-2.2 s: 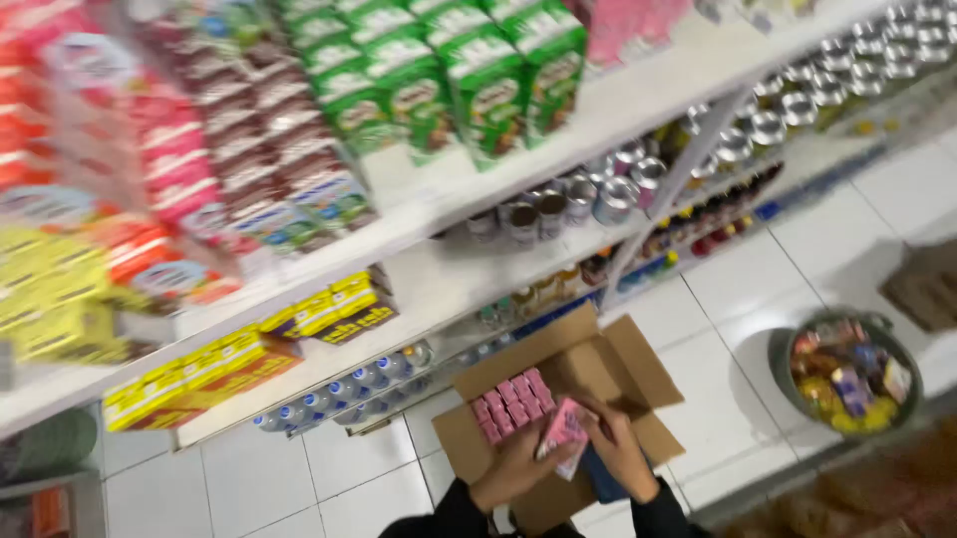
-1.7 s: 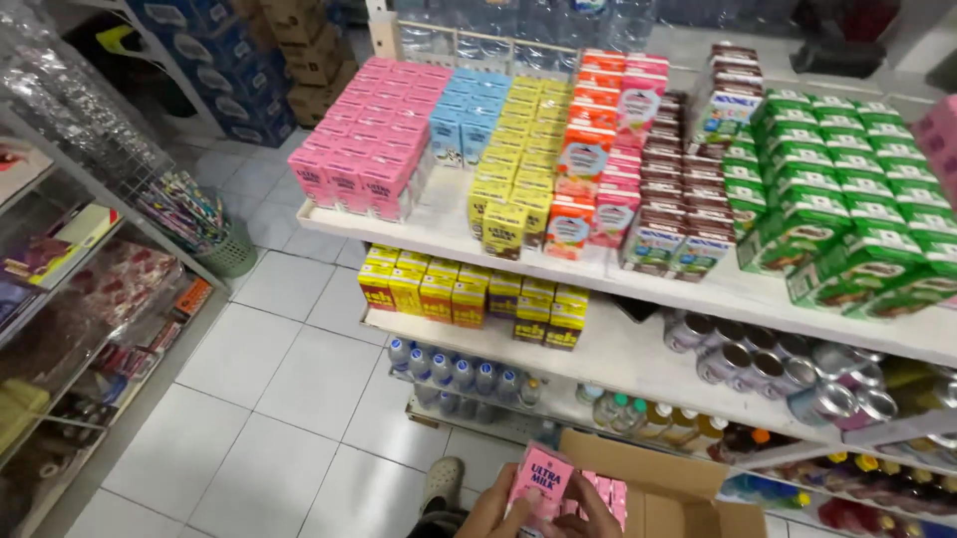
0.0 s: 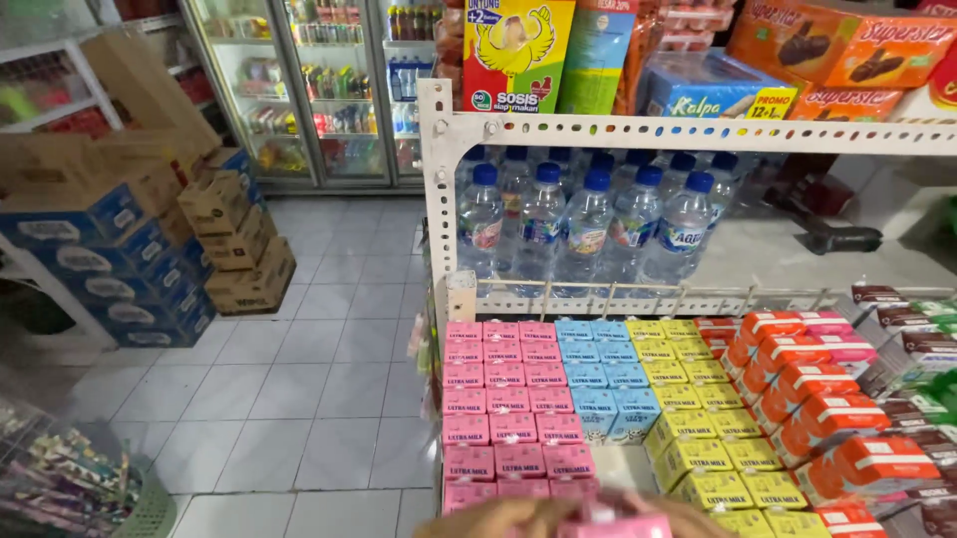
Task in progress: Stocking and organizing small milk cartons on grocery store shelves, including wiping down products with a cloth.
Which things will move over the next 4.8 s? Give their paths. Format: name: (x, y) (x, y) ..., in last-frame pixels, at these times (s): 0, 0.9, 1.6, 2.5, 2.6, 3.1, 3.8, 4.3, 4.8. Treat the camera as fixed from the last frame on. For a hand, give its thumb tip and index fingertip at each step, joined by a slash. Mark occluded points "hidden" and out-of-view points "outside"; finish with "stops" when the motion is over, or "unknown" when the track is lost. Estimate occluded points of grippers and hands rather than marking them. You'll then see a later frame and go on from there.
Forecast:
pink Ultra Milk carton: (616, 525) (556, 331) (557, 335) (560, 329) stops
left hand: (544, 513)/(567, 467) (547, 360)/(548, 314) (548, 361)/(545, 319) (551, 363)/(535, 317) (551, 363)/(535, 316) (550, 360)/(537, 320) stops
right hand: (644, 511)/(641, 456) (568, 359)/(574, 338) (569, 362)/(576, 333) (568, 367)/(580, 333) (568, 366)/(580, 331) (567, 364)/(578, 331) (568, 360)/(580, 326) (571, 353)/(578, 325) (570, 351)/(578, 321)

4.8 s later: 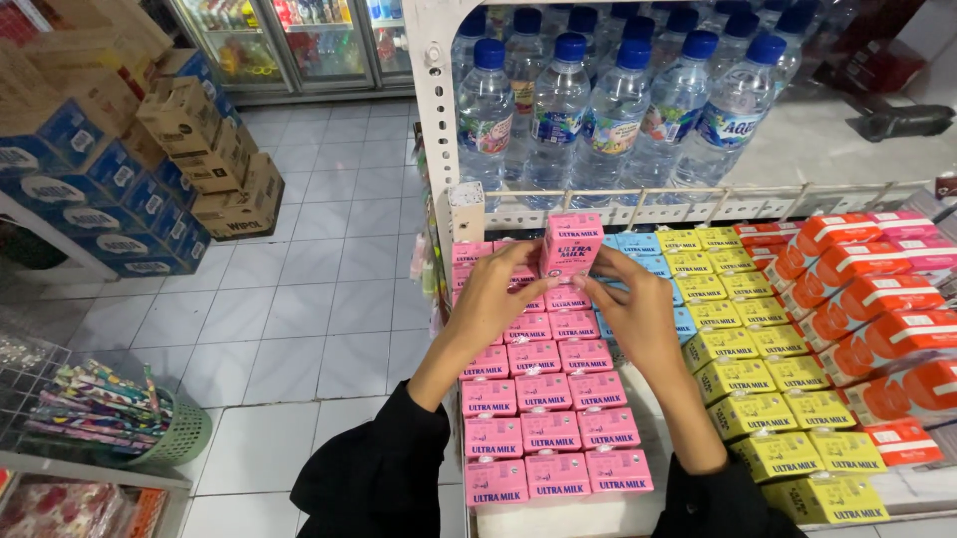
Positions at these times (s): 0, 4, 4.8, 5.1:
left hand: (556, 282)/(545, 243) outside outside/(573, 515) outside/(606, 506)

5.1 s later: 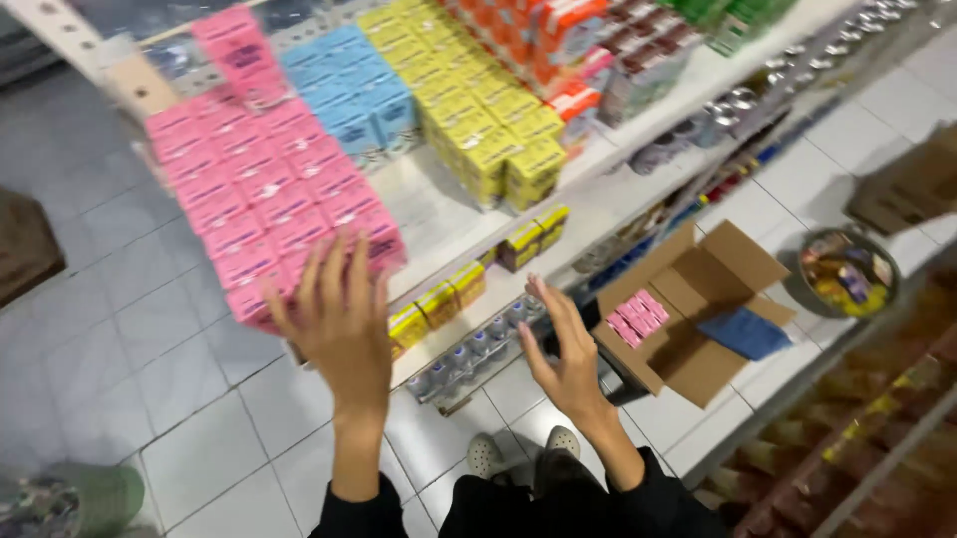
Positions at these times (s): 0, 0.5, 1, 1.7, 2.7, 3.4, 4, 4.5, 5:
pink Ultra Milk carton: hidden hidden hidden (658, 337) (680, 301) (723, 406) (592, 490) (430, 491) (240, 362)
left hand: (386, 277)/(359, 238) (540, 273)/(529, 260) (670, 297)/(671, 284) (648, 334)/(654, 328) (669, 312)/(681, 289) (729, 413)/(697, 386) (602, 523)/(567, 480) outside/(382, 499) (209, 420)/(101, 388)
right hand: (522, 326)/(544, 279) (781, 366)/(791, 351) (683, 334)/(689, 322) (659, 342)/(665, 329) (692, 321)/(694, 297) (734, 402)/(709, 374) (607, 481)/(587, 428) (471, 487)/(456, 438) (306, 346)/(255, 295)

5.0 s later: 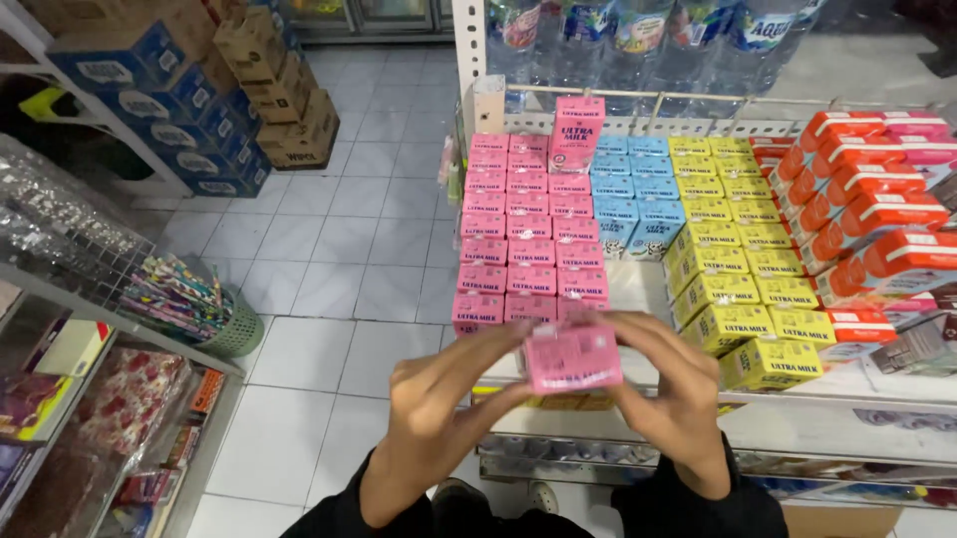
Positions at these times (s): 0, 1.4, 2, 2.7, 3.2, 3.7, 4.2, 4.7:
pink Ultra Milk carton: (571, 357) (576, 146) (553, 145) (516, 132) (515, 135) (518, 138) (521, 142) (527, 146)
left hand: (537, 384)/(519, 324) (558, 168)/(551, 121) (534, 166)/(523, 118) (502, 149)/(498, 118) (505, 163)/(499, 136) (510, 162)/(504, 137) (512, 168)/(511, 141) (516, 170)/(511, 142)
right hand: (595, 371)/(599, 315) (585, 169)/(596, 126) (611, 153)/(632, 97) (569, 158)/(579, 123) (564, 164)/(575, 133) (563, 166)/(571, 141) (565, 170)/(573, 143) (569, 173)/(576, 143)

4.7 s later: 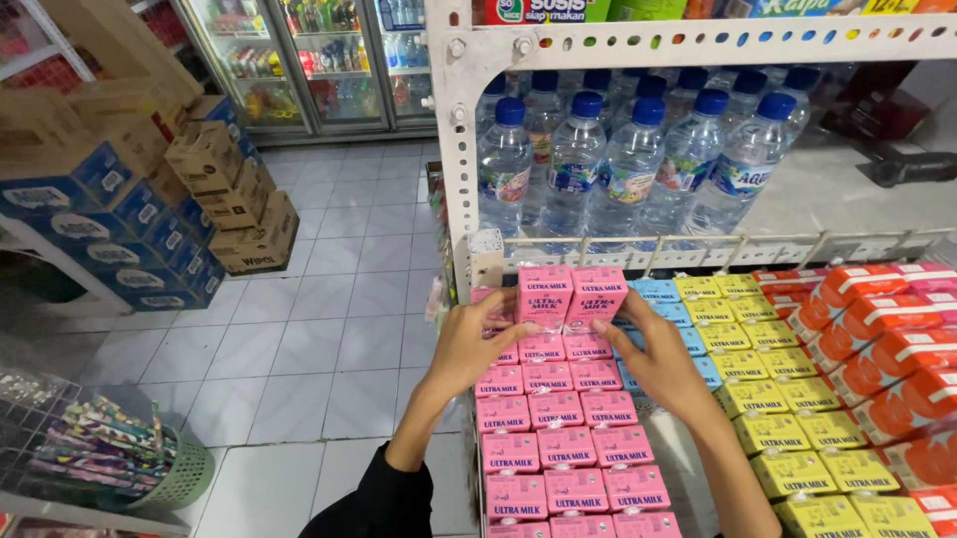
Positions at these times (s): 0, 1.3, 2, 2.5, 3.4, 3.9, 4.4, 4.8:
pink Ultra Milk carton: (597, 299) (594, 306) (594, 304) (565, 299) stops
pink Ultra Milk carton: (544, 299) (542, 305) (542, 305) (517, 302) stops
left hand: (537, 330)/(525, 291) (540, 340)/(527, 303) (544, 344)/(507, 280) (546, 329)/(548, 287) outside outside outside outside
right hand: (596, 327)/(598, 291) (598, 333)/(602, 299) (591, 333)/(624, 271) (607, 326)/(621, 266) outside outside outside outside

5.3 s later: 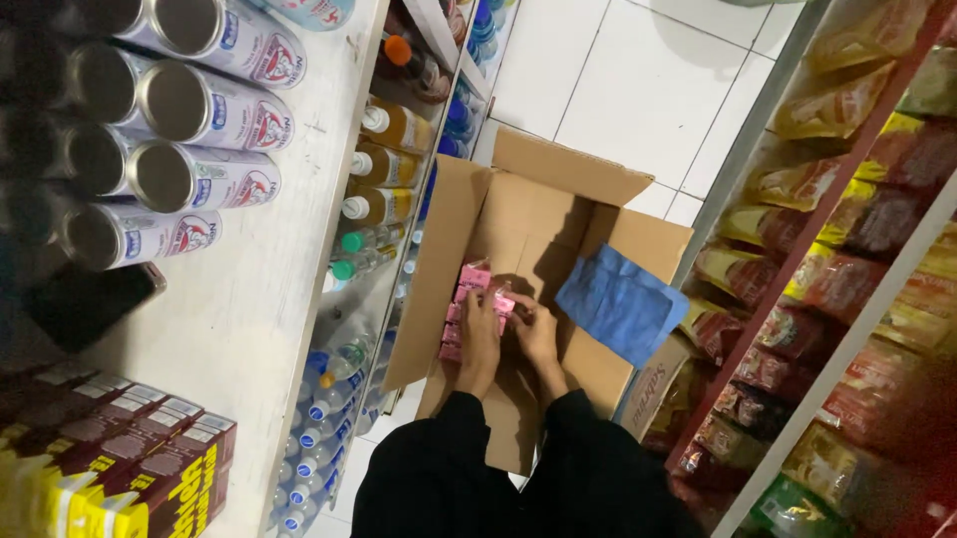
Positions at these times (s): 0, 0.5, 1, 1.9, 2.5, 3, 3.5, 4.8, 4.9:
pink Ultra Milk carton: (502, 305) (510, 279) (515, 299) outside outside outside outside outside outside
left hand: (496, 316)/(493, 286) (495, 284)/(500, 261) (496, 306)/(507, 277) outside outside outside outside outside outside
right hand: (508, 316)/(508, 292) (522, 290)/(519, 269) (519, 309)/(522, 289) outside outside outside outside unknown

